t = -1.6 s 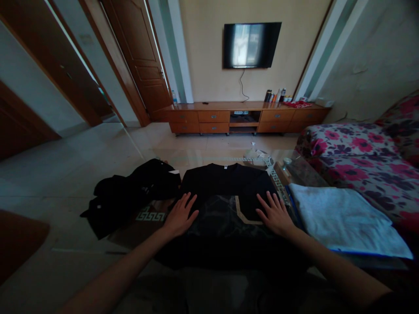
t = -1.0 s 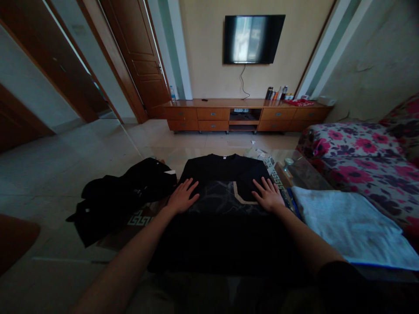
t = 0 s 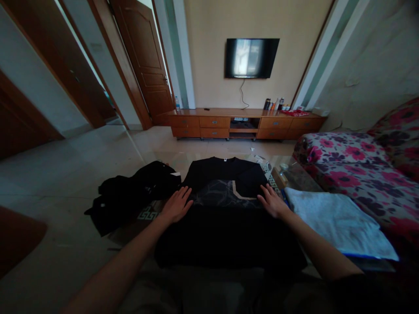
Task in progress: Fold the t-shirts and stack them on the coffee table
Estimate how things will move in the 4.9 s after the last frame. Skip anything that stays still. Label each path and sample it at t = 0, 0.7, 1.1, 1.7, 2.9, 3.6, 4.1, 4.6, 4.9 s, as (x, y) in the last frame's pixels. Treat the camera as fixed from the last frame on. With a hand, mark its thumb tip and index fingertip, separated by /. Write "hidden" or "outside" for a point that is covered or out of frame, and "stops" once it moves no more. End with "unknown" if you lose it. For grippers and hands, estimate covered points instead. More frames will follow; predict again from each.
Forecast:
black t-shirt with grey patterned band: (228, 209) (227, 216) (229, 217) (229, 218) (230, 221) (230, 220) (230, 220) (230, 220) (231, 215)
left hand: (192, 202)/(192, 190) (166, 231)/(159, 239) (165, 248)/(153, 254) (164, 249)/(153, 252) (165, 236)/(166, 224) (169, 238)/(170, 236) (163, 247)/(172, 238) (167, 244)/(168, 235) (170, 226)/(163, 229)
right hand: (259, 197)/(262, 188) (289, 239)/(293, 239) (296, 254)/(300, 254) (306, 268)/(310, 270) (311, 283)/(293, 265) (298, 261)/(293, 258) (306, 279)/(291, 266) (300, 254)/(289, 241) (297, 238)/(295, 235)

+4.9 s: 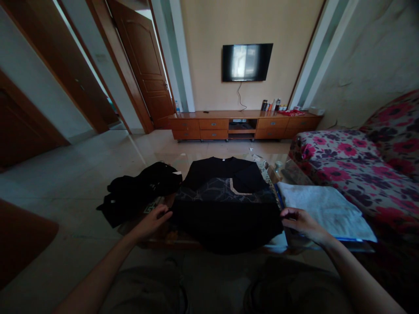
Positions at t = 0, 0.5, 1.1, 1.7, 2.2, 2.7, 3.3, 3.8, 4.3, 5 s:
black t-shirt with grey patterned band: (226, 203) (225, 193) (225, 196) (226, 200) (226, 200) (226, 195) (226, 198) (227, 219) (228, 213) (226, 203)
left hand: (173, 214)/(167, 217) (164, 202)/(166, 199) (169, 205)/(171, 201) (170, 207)/(173, 203) (168, 205)/(170, 204) (162, 202)/(165, 199) (146, 217)/(149, 215) (123, 261)/(129, 253) (161, 216)/(164, 217) (179, 202)/(182, 190)
right hand: (282, 220)/(282, 219) (290, 205)/(289, 203) (282, 213)/(278, 210) (275, 230)/(273, 217) (275, 225)/(278, 225) (292, 206)/(289, 201) (316, 228)/(311, 224) (336, 260)/(325, 251) (293, 213)/(287, 207) (275, 203)/(271, 198)

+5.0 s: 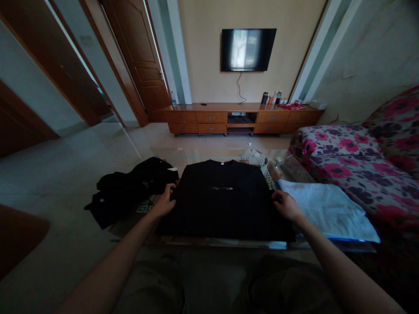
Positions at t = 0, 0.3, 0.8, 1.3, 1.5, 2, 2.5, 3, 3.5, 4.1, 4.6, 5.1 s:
black t-shirt with grey patterned band: (225, 202) (225, 202) (225, 201) (224, 200) (224, 199) (225, 213) (225, 211) (225, 211) (222, 205) (219, 201) (218, 200) (220, 202)
left hand: (174, 202)/(177, 189) (172, 199)/(180, 191) (173, 201)/(180, 186) (173, 198)/(176, 186) (172, 197)/(173, 193) (169, 209)/(168, 211) (169, 198)/(168, 202) (170, 200)/(170, 198) (189, 205)/(190, 194) (212, 218)/(212, 202) (215, 228)/(218, 208) (182, 214)/(176, 199)
right hand: (276, 203)/(272, 197) (279, 200)/(273, 193) (276, 202)/(272, 190) (273, 205)/(270, 191) (272, 205)/(268, 191) (276, 206)/(273, 201) (277, 202)/(273, 194) (271, 204)/(271, 193) (252, 208)/(252, 195) (218, 214)/(222, 200) (207, 220)/(211, 203) (240, 218)/(239, 203)

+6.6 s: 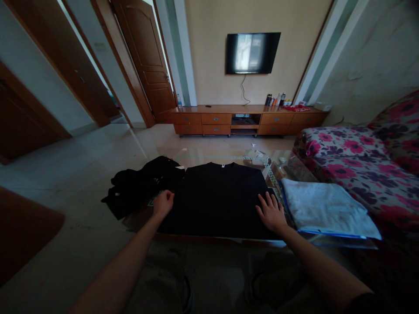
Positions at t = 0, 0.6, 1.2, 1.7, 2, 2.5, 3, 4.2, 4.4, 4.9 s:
black t-shirt with grey patterned band: (224, 201) (223, 201) (225, 201) (225, 205) (224, 204) (224, 204) (224, 205) (225, 217) stops
left hand: (173, 195)/(174, 197) (173, 196)/(172, 197) (192, 198)/(188, 187) (191, 197)/(186, 187) (192, 196)/(189, 187) (193, 178)/(191, 172) (192, 171)/(191, 165) (173, 216)/(180, 215) (181, 222)/(191, 215) (201, 226)/(203, 223)
right hand: (258, 207)/(260, 196) (258, 207)/(261, 196) (261, 199)/(266, 188) (259, 201)/(263, 189) (251, 201)/(255, 190) (257, 181)/(262, 175) (256, 174)/(258, 167) (281, 220)/(275, 218) (276, 220)/(265, 214) (249, 228)/(245, 224)

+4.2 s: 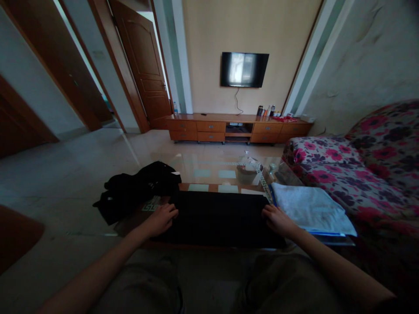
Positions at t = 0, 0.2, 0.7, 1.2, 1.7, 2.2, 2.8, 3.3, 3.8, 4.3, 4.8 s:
left hand: (169, 219)/(175, 218) (177, 225)/(187, 217) (196, 227)/(198, 225) (199, 215)/(197, 217) (191, 202)/(190, 192) (190, 200)/(188, 189) (210, 199)/(210, 190) (221, 206)/(223, 192) (194, 200)/(191, 188) (192, 197)/(190, 187) (209, 213)/(209, 198)
right hand: (271, 220)/(265, 219) (266, 220)/(256, 215) (241, 228)/(238, 225) (238, 220)/(238, 222) (246, 208)/(244, 198) (246, 207)/(246, 195) (230, 201)/(233, 191) (215, 199)/(219, 189) (246, 201)/(252, 191) (248, 197)/(254, 188) (230, 213)/(230, 200)

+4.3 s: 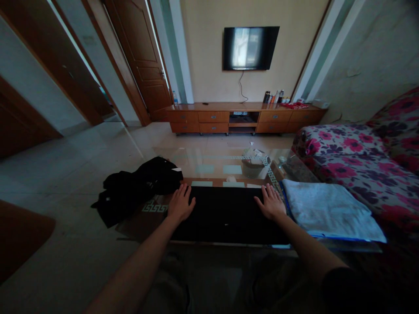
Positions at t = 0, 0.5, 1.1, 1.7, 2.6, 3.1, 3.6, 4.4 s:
black t-shirt with grey patterned band: (227, 215) (227, 215) (226, 215) (225, 215) (243, 209) (236, 207) (231, 207) (231, 210)
left hand: (194, 198)/(192, 186) (213, 216)/(213, 199) (192, 205)/(187, 192) unknown
right hand: (257, 197)/(264, 187) (237, 216)/(237, 200) (257, 205)/(263, 191) (257, 204)/(263, 192) (232, 193)/(228, 196) (235, 188)/(227, 188) (247, 192)/(241, 193) (257, 200)/(257, 197)

